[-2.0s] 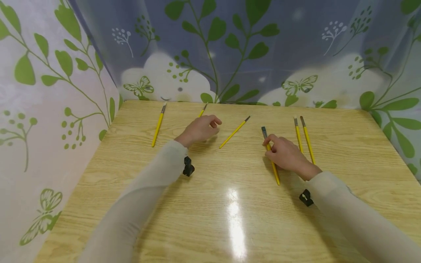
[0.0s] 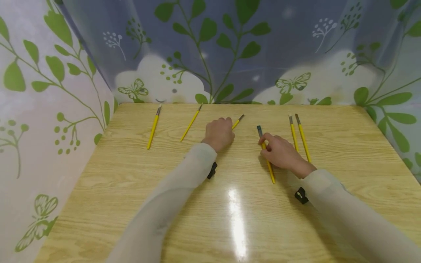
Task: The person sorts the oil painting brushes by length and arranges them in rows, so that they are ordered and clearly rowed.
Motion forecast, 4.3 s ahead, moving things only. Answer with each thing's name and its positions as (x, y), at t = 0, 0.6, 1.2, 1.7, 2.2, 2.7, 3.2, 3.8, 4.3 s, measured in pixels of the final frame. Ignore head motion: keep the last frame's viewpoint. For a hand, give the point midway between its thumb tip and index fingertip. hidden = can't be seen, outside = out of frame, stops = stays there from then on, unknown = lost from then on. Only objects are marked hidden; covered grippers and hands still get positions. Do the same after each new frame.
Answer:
thin yellow flat-tipped paintbrush: (230, 131) (225, 132) (216, 137) (210, 146) stops
left hand: (229, 132) (225, 133) (216, 131) (211, 136) stops

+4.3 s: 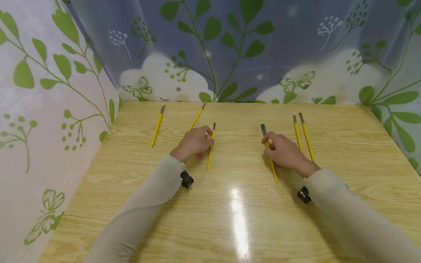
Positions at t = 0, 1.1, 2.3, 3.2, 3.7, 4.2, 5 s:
left hand: (213, 137) (208, 134) (206, 128) (204, 123) (198, 121) (196, 124) (198, 130)

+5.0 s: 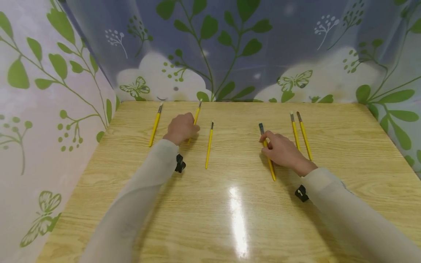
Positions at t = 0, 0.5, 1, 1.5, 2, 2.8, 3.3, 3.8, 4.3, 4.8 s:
thin yellow fine-tipped paintbrush: (195, 122) (200, 130) (204, 133) (205, 135) (203, 137) (201, 144) stops
left hand: (196, 129) (202, 128) (206, 130) (206, 131) (205, 135) (203, 139) (202, 139) (201, 137) (193, 131) (183, 126)

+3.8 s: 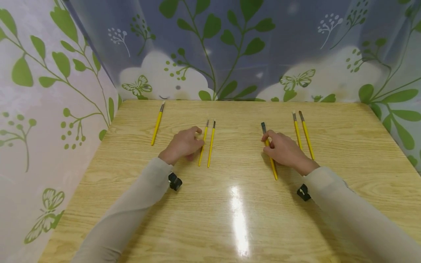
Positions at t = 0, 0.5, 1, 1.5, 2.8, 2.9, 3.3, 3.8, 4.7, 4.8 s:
wide yellow paintbrush with white bristles: (159, 123) (159, 123) (159, 123) (159, 123) (159, 123) (159, 123) (159, 124) (165, 125) (193, 128) (196, 130)
left hand: (203, 136) (195, 130) (185, 125) (173, 120) (162, 124) (162, 124) (163, 123) (169, 124) (196, 124) (199, 125)

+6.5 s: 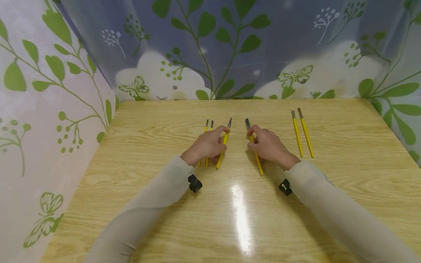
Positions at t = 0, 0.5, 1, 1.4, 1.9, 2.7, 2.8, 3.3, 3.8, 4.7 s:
wide yellow paintbrush with white bristles: (224, 142) (226, 143) (229, 144) (230, 144) (232, 144) (236, 145) stops
left hand: (227, 138) (229, 139) (231, 140) (233, 141) (234, 141) (238, 141) stops

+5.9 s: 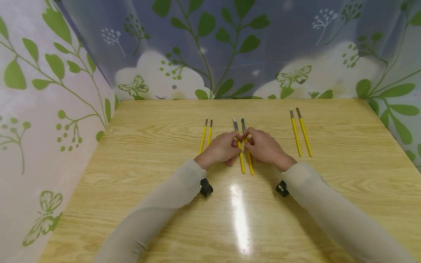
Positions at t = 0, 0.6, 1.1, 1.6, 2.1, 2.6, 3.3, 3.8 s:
left hand: (241, 145) (241, 146) (241, 146) (238, 144) (237, 142) (232, 140) (232, 135) (226, 124)
right hand: (243, 141) (243, 141) (243, 140) (243, 139) (243, 140) (243, 140) (247, 136) (252, 129)

